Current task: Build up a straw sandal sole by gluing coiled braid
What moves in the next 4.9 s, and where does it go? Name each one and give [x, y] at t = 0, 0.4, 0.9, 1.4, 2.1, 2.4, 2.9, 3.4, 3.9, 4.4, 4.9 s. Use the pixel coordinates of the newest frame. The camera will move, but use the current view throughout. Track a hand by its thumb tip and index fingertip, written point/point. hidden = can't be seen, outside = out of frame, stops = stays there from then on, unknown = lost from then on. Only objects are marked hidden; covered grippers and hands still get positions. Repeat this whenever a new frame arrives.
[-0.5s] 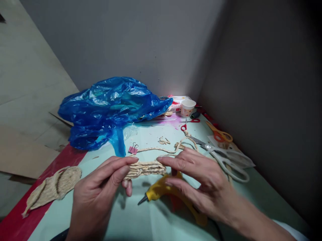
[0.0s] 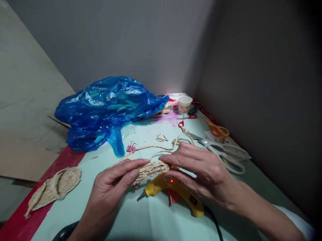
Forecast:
coiled straw sandal sole: [149, 171] [152, 176] [154, 183] [153, 187] [151, 184] [151, 182] [150, 178] [146, 174] [154, 185] [152, 177] [151, 181]
long straw braid: [156, 147] [156, 147] [156, 147] [156, 147] [156, 147] [156, 147] [171, 152] [170, 148] [151, 154] stops
left hand: [138, 168]/[147, 163] [139, 171]/[149, 169] [146, 177]/[156, 177] [149, 178]/[157, 182] [148, 179]/[156, 181] [147, 179]/[155, 181] [141, 181]/[151, 175] [142, 169]/[145, 170] [150, 177]/[160, 179] [151, 176]/[148, 161] [151, 175]/[153, 176]
right hand: [169, 174]/[160, 163] [170, 175]/[161, 166] [167, 188]/[157, 174] [168, 193]/[159, 184] [166, 192]/[153, 167] [164, 199]/[156, 167] [184, 140]/[184, 144] [183, 144]/[197, 163] [162, 188]/[154, 170] [170, 173]/[169, 170] [163, 184]/[152, 175]

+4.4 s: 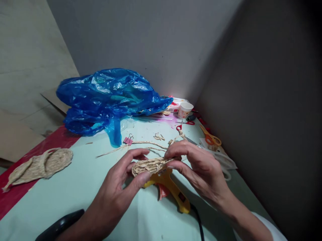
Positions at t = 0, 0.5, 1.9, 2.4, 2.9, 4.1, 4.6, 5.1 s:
coiled straw sandal sole: [149, 166] [148, 170] [166, 144] [146, 165] [94, 182] hidden [96, 190] [138, 177]
long straw braid: [152, 144] [152, 144] [144, 143] [154, 145] stops
left hand: [149, 165]/[147, 153] [149, 165]/[149, 166] [132, 145]/[131, 143] [70, 146]/[68, 151] outside unknown
right hand: [168, 165]/[168, 161] [160, 174]/[151, 164] [166, 151]/[163, 154] [151, 181]/[151, 169] [92, 197]/[113, 191] outside [104, 204]/[111, 185] [151, 178]/[146, 162]

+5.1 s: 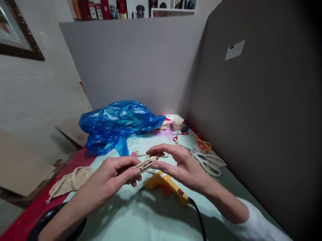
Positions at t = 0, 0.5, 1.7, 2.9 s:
yellow hot glue gun: [162, 180] [162, 180] [162, 180] [175, 151]
coiled straw sandal sole: [144, 165] [148, 163] [145, 176] [122, 157]
long straw braid: [162, 156] hidden [151, 157] [137, 151]
left hand: [144, 168]/[145, 176] [155, 155]/[156, 171] [146, 163]/[148, 159] [121, 153]/[125, 152]
right hand: [150, 163]/[147, 156] [158, 151]/[154, 152] [149, 154]/[147, 155] [175, 162]/[174, 165]

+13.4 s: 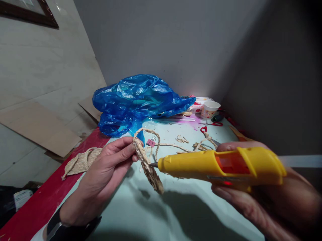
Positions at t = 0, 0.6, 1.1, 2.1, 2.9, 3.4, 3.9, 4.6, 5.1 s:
coiled straw sandal sole: [148, 167] [149, 168] [141, 152] [161, 198] [156, 184] [159, 184] [158, 184] [158, 182] [161, 184]
long straw braid: [159, 142] [159, 142] [159, 142] [168, 165] [171, 166] [179, 149] stops
left hand: [144, 144]/[140, 145] [145, 147]/[139, 146] [132, 135]/[131, 134] [160, 179]/[171, 184] [156, 166]/[159, 167] [156, 164]/[154, 158] [154, 162]/[151, 156] [157, 160]/[156, 159] [157, 163]/[151, 158]

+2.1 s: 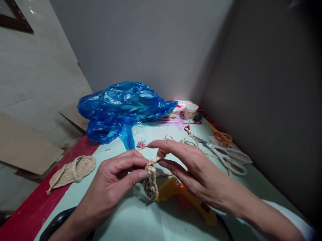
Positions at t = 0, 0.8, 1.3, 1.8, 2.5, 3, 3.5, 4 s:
coiled straw sandal sole: [151, 182] [147, 173] [149, 173] [148, 174] [149, 174] [151, 175] stops
long straw braid: [157, 159] [160, 160] [166, 145] stops
left hand: [150, 168]/[158, 170] [146, 160]/[148, 160] [145, 158]/[144, 154] [144, 156]/[141, 153] [147, 155]/[146, 154] [147, 158]/[141, 155] [155, 161]/[154, 165] [154, 162]/[150, 167]
right hand: [164, 161]/[151, 146] [168, 171]/[155, 160] [163, 174]/[151, 156] [160, 179]/[148, 156] [156, 178]/[144, 172] [161, 173]/[150, 168] [162, 174]/[155, 169] [159, 168]/[156, 175]

